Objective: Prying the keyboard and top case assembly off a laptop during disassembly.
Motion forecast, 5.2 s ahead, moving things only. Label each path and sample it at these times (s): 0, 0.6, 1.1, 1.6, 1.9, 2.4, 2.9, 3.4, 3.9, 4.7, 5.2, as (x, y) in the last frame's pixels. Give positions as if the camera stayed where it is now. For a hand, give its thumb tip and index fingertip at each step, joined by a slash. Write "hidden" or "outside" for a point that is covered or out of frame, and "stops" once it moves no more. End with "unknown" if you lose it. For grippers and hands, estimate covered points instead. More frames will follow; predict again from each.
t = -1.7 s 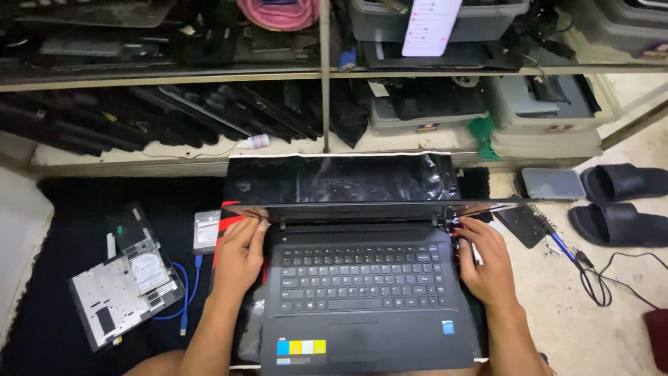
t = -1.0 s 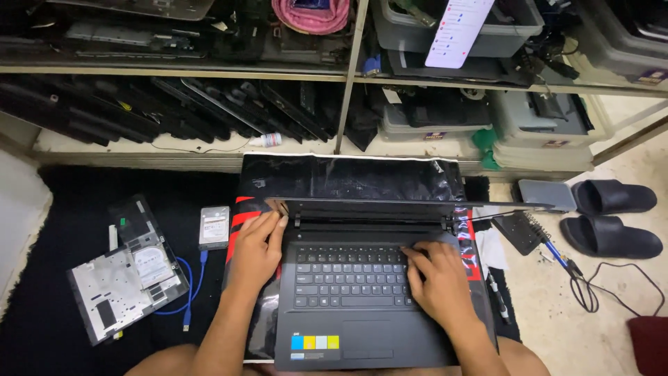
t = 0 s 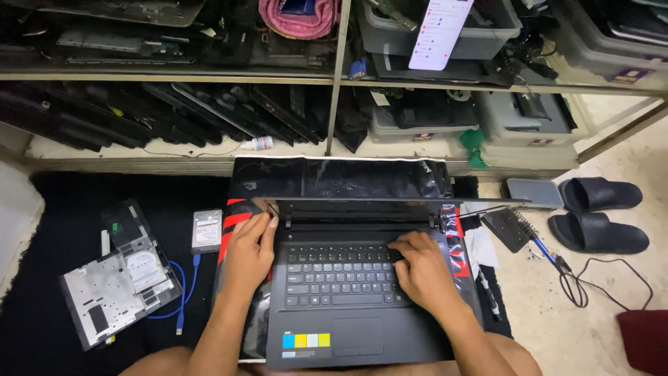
black laptop: (361, 282) (362, 282) (360, 280) (358, 280) (359, 281) (367, 281) (388, 276) (381, 275) (372, 273) stops
red and black screwdriver: hidden hidden hidden hidden hidden hidden hidden hidden (530, 281) (470, 250) (459, 254)
left hand: (274, 224)/(274, 225) (274, 223)/(272, 214) (275, 222)/(271, 212) (275, 223)/(276, 211) (274, 224)/(276, 215) (341, 256)/(348, 233) (353, 251)/(351, 225) (360, 250)/(360, 227) (352, 251)/(359, 229) stops
right hand: (404, 260)/(391, 245) (398, 258)/(390, 245) (395, 255)/(387, 246) (396, 271)/(385, 248) (428, 254)/(413, 232) (440, 250)/(428, 226) (477, 288)/(476, 292) (493, 282)/(510, 274) (510, 265)/(517, 244) (441, 247)/(435, 243) (435, 249)/(434, 242)

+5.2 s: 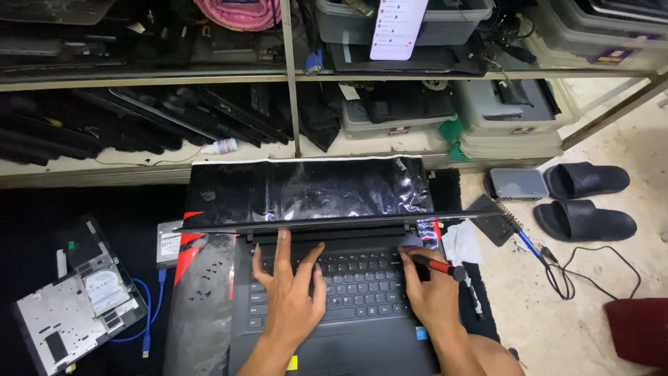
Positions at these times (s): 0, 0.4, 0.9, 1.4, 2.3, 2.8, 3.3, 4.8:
red and black screwdriver: (432, 263) (432, 262) (428, 256) (432, 234) (454, 246) (457, 251) (458, 250) (457, 232)
left hand: (317, 268)/(323, 246) (317, 269)/(323, 246) (317, 269)/(323, 247) (313, 272)/(323, 251) (312, 274)/(322, 253) (311, 276)/(321, 261) (312, 277)/(322, 258) (334, 287)/(346, 268)
right hand: (406, 259)/(406, 251) (404, 260)/(406, 253) (404, 257)/(401, 253) (401, 250)/(405, 248) (419, 249)/(422, 245) (423, 252)/(432, 244) (424, 251)/(433, 239) (440, 216)/(451, 245)

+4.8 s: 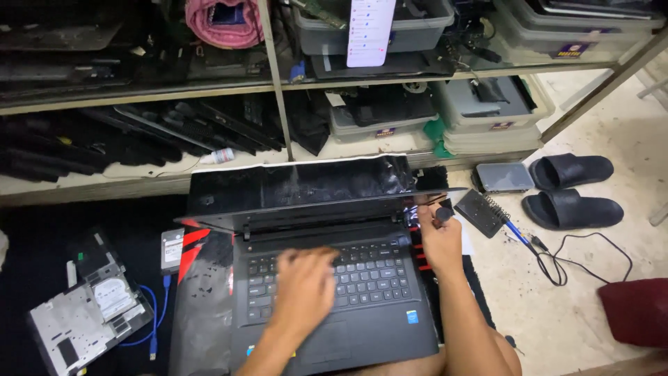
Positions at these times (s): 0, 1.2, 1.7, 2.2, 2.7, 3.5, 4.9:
red and black screwdriver: (439, 217) (434, 262) (435, 240) (429, 241) (424, 252) (421, 242) (416, 217)
left hand: (328, 274)/(338, 256) (366, 252)/(377, 241) (365, 254)/(377, 238) (364, 253)/(376, 242) (363, 257)/(376, 243) stops
right hand: (423, 204)/(435, 230) (415, 241)/(413, 230) (407, 241)/(408, 238) (404, 243)/(405, 240) (400, 248)/(398, 246) (396, 242)/(399, 243) (398, 228)/(403, 225)

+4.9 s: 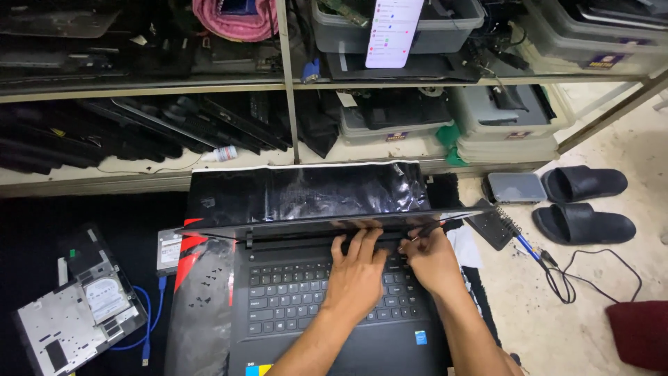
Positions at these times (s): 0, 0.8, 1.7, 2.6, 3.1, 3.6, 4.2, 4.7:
red and black screwdriver: (426, 230) (446, 282) (392, 288) (387, 260) (489, 261) (469, 263) (444, 267) (438, 275)
left hand: (370, 276)/(381, 256) (363, 268)/(380, 250) (356, 258)/(375, 247) (362, 263)/(373, 254) (364, 269)/(378, 253) (364, 274)/(377, 259) stops
right hand: (407, 241)/(412, 238) (450, 262)/(427, 264) (408, 285)/(389, 256) (402, 259)/(393, 255) (473, 249)/(449, 251) (457, 247)/(429, 261) (415, 264)/(426, 258) (409, 266)/(413, 264)

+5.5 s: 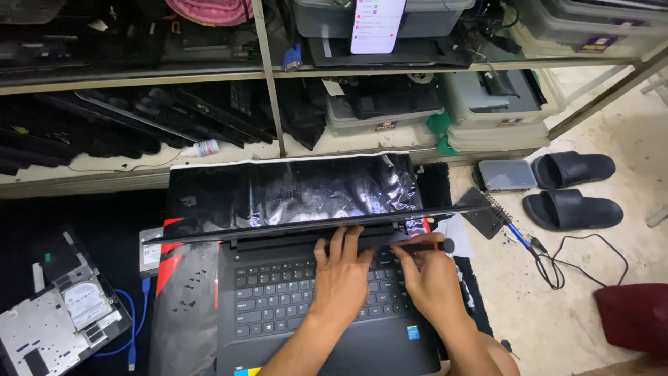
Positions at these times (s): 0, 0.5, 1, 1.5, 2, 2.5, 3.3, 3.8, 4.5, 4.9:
red and black screwdriver: (424, 247) (429, 234) (428, 232) (416, 226) (413, 227) (416, 226) (423, 224) (431, 231) (421, 221) (431, 224)
left hand: (356, 271)/(369, 254) (356, 272)/(368, 255) (358, 271)/(367, 254) (357, 273)/(366, 254) (360, 258)/(366, 249) (366, 258)/(367, 248) (372, 258)/(368, 242) stops
right hand: (398, 251)/(399, 264) (404, 244)/(413, 238) (402, 241)/(410, 239) (401, 230)/(405, 233) (396, 227)/(394, 235) (395, 227)/(397, 234) (401, 229)/(405, 227) (404, 243)/(412, 236) (401, 228)/(402, 233) (413, 223)/(415, 223)

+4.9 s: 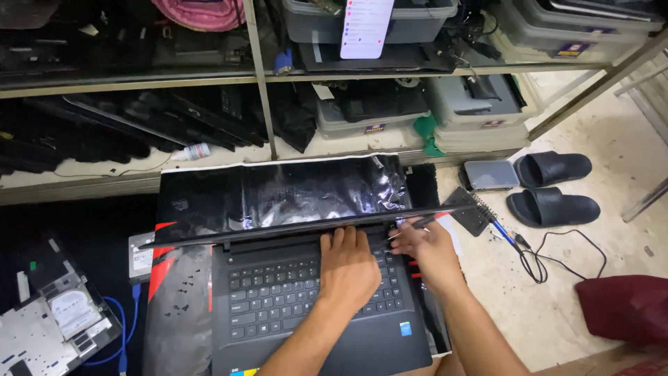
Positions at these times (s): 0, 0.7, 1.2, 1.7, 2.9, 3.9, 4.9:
red and black screwdriver: (420, 223) (373, 255) (365, 244) (366, 235) (359, 247) (358, 245) (343, 244)
left hand: (366, 255)/(361, 244) (363, 256)/(361, 252) (367, 259)/(369, 259) (355, 261)/(351, 249) (351, 264)/(350, 247) (347, 261)/(341, 243) (298, 268)/(288, 255)
right hand: (402, 223)/(404, 223) (392, 257)/(376, 251) (382, 248)/(377, 244) (387, 246)/(381, 238) (368, 251)/(356, 242) (370, 249)/(357, 242) (360, 250)/(356, 241)

